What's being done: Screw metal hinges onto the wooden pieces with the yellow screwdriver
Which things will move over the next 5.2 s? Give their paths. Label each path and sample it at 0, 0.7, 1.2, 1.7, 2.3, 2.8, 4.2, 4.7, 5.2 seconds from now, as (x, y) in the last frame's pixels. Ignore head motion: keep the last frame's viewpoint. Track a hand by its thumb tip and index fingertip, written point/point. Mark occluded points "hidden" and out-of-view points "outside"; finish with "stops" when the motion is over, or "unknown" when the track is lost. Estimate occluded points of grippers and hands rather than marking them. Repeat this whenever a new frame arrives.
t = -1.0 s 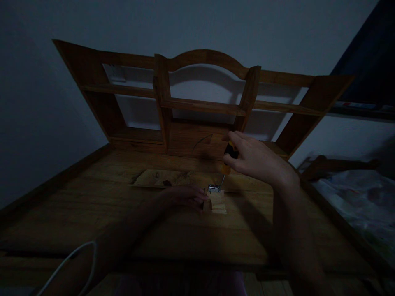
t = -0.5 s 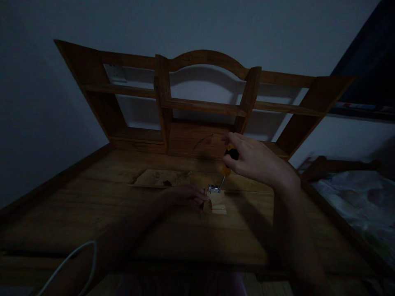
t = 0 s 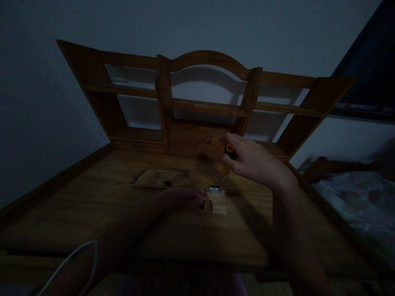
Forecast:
right hand: (223, 154)/(221, 145) (224, 151)/(226, 146) (222, 151)/(230, 146) (228, 151)/(232, 150) (220, 151)/(231, 145) (223, 151)/(225, 145) (231, 151)/(227, 146) (230, 152)/(228, 148) (228, 151)/(229, 150)

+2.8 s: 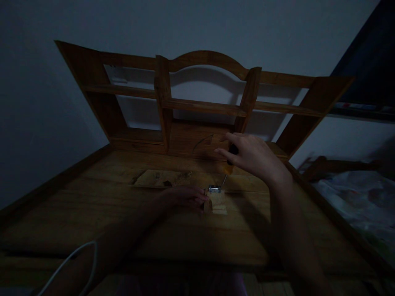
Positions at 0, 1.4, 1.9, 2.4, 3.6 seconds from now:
right hand: (222, 151)/(224, 145) (231, 151)/(226, 146) (230, 152)/(227, 148) (228, 151)/(228, 150) (221, 151)/(223, 144)

